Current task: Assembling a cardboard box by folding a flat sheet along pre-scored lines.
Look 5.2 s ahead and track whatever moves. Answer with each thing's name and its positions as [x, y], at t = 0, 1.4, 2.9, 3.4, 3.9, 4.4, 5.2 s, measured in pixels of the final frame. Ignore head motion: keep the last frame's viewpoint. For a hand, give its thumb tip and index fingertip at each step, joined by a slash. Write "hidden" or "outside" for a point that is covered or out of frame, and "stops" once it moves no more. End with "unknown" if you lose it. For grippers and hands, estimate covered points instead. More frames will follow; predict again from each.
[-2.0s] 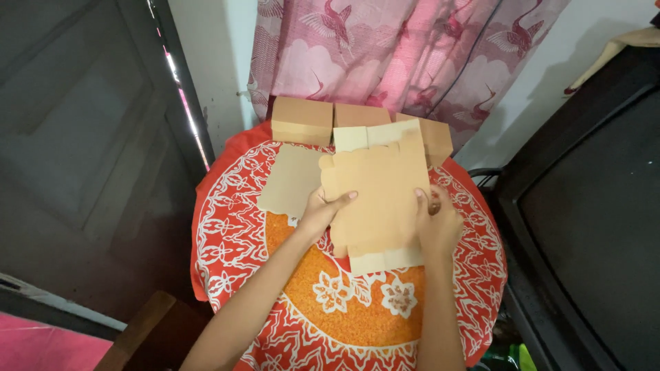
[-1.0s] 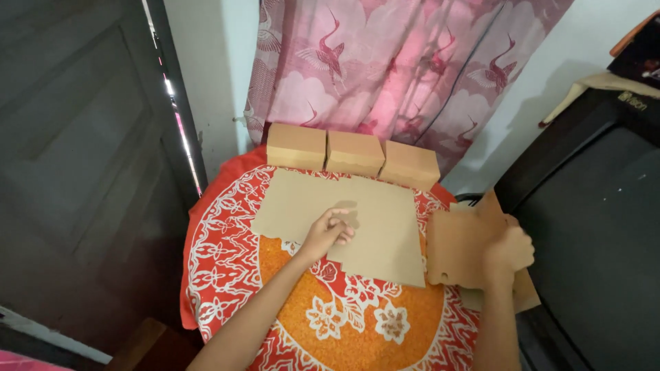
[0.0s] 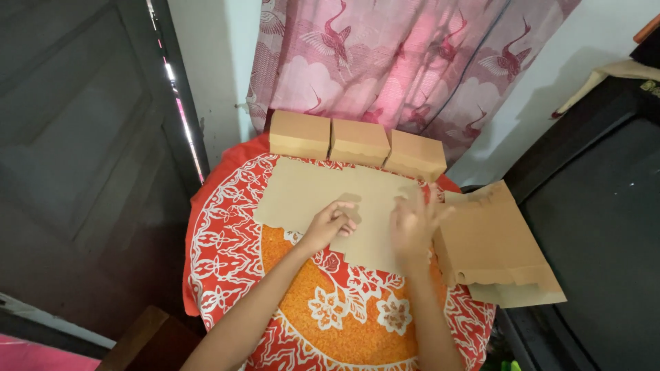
left hand: [347, 218]/[353, 207] [356, 271]/[365, 249] [361, 262]/[363, 248] [361, 257]/[365, 251] [360, 264]/[367, 251] [359, 266]/[368, 248] [364, 254]/[372, 245]
right hand: [399, 207]/[396, 204] [385, 216]/[373, 204] [392, 211]/[384, 203] [405, 209]/[400, 201] [397, 212]/[388, 206] stops

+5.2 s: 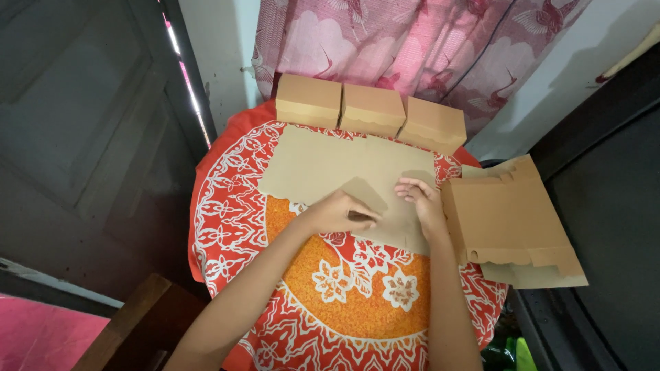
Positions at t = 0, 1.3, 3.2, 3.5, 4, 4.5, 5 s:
flat scalloped cardboard sheet: [351, 183] [357, 171] [364, 188] [373, 196] [368, 199] [369, 209] [370, 181]
left hand: [373, 227]/[382, 219] [378, 195]/[379, 180] [329, 141]/[332, 134] [326, 141]/[320, 117] [330, 162]/[334, 132] [333, 140]/[337, 116] [316, 105]/[314, 86]
right hand: [410, 186]/[400, 179] [478, 180]/[459, 173] [428, 156]/[423, 140] [426, 163]/[429, 146] [408, 179]/[419, 155] [418, 176]/[423, 156] [455, 165]/[447, 150]

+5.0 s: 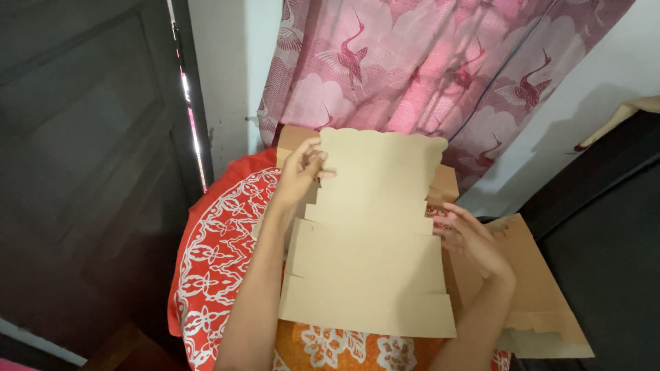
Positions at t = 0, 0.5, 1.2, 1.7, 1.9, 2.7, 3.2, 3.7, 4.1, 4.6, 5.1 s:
flat scalloped cardboard sheet: [371, 229] [368, 238] [374, 250] [372, 254] [371, 255] [376, 258] [374, 259] [374, 260] [369, 260] [368, 258] [364, 260]
left hand: [324, 157]/[324, 140] [345, 166]/[350, 153] [367, 161]/[371, 157] [367, 176]/[371, 153] [369, 175]/[375, 154] [387, 181]/[396, 164] [383, 196]/[390, 165] [388, 187]/[393, 162] [389, 189]/[393, 170] [389, 192]/[385, 173] [390, 199]/[386, 171]
right hand: [452, 217]/[444, 204] [439, 186]/[456, 160] [447, 195]/[451, 192] [453, 194]/[454, 197] [454, 195]/[457, 203] [412, 199]/[415, 182] [403, 210]/[407, 189] [412, 198]/[418, 183] [396, 179]/[397, 178] [387, 181]/[396, 183] [391, 176]/[391, 186]

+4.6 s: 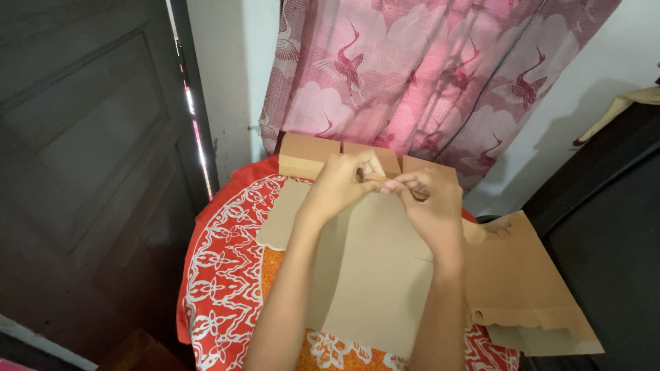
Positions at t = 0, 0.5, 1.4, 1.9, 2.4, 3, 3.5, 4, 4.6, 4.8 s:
flat scalloped cardboard sheet: [367, 260] [362, 261] [355, 261] [360, 258] [351, 259] [347, 256] [342, 256] [349, 250] [358, 261] [359, 261]
left hand: [385, 193]/[381, 175] [386, 200]/[380, 172] [373, 190]/[358, 178] [372, 185]/[354, 175] [361, 179]/[342, 170] [343, 174]/[323, 168] [342, 173]/[323, 167] [339, 162]/[320, 144] [397, 190]/[398, 185] [406, 191]/[405, 189]
right hand: [383, 183]/[392, 184] [386, 178]/[387, 188] [379, 177]/[392, 184] [391, 177]/[403, 180] [396, 182]/[397, 182] [395, 187]/[401, 189] [410, 188]/[414, 188] [430, 194]/[434, 182] [412, 189]/[424, 178] [413, 191]/[424, 179]

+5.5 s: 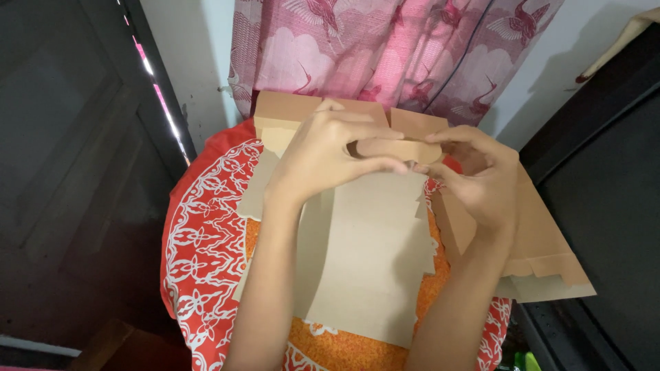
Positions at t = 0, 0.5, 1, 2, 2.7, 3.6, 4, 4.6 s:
flat scalloped cardboard sheet: [349, 237] [352, 240] [352, 244] [334, 242] [335, 248] [348, 249] [337, 245] [346, 246]
left hand: [406, 169]/[403, 145] [394, 151]/[375, 159] [391, 165]/[386, 158] [343, 160]/[349, 149] [368, 166]/[367, 162] [383, 161]/[379, 160] [365, 150]/[366, 154] [349, 145]/[357, 139]
right hand: [413, 162]/[425, 141] [432, 145]/[429, 157] [410, 165]/[410, 154] [408, 175]/[403, 160] [398, 169]/[400, 156] [401, 165]/[430, 145] [408, 155]/[442, 144] [433, 157]/[473, 154]

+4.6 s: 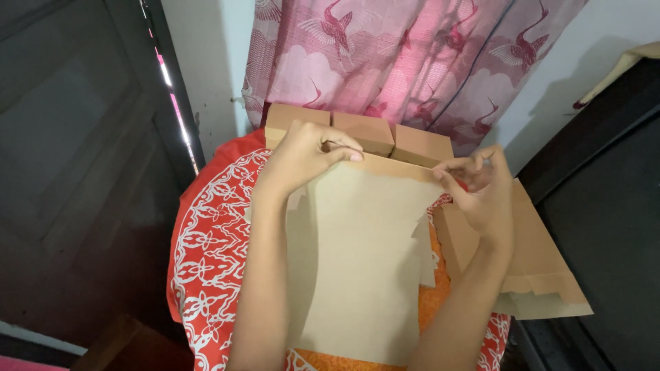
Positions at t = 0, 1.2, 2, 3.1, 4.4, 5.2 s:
flat scalloped cardboard sheet: [351, 253] [348, 239] [347, 239] [343, 243] [360, 244] [359, 241]
left hand: [358, 156]/[366, 150] [340, 136]/[340, 135] [343, 143]/[326, 142] [349, 152]/[338, 139] [369, 151]/[356, 140] [371, 142]/[354, 136]
right hand: [437, 171]/[475, 169] [436, 166]/[442, 160] [436, 149]/[453, 139] [429, 157]/[442, 150] [457, 147]/[454, 148] [456, 132]/[445, 139]

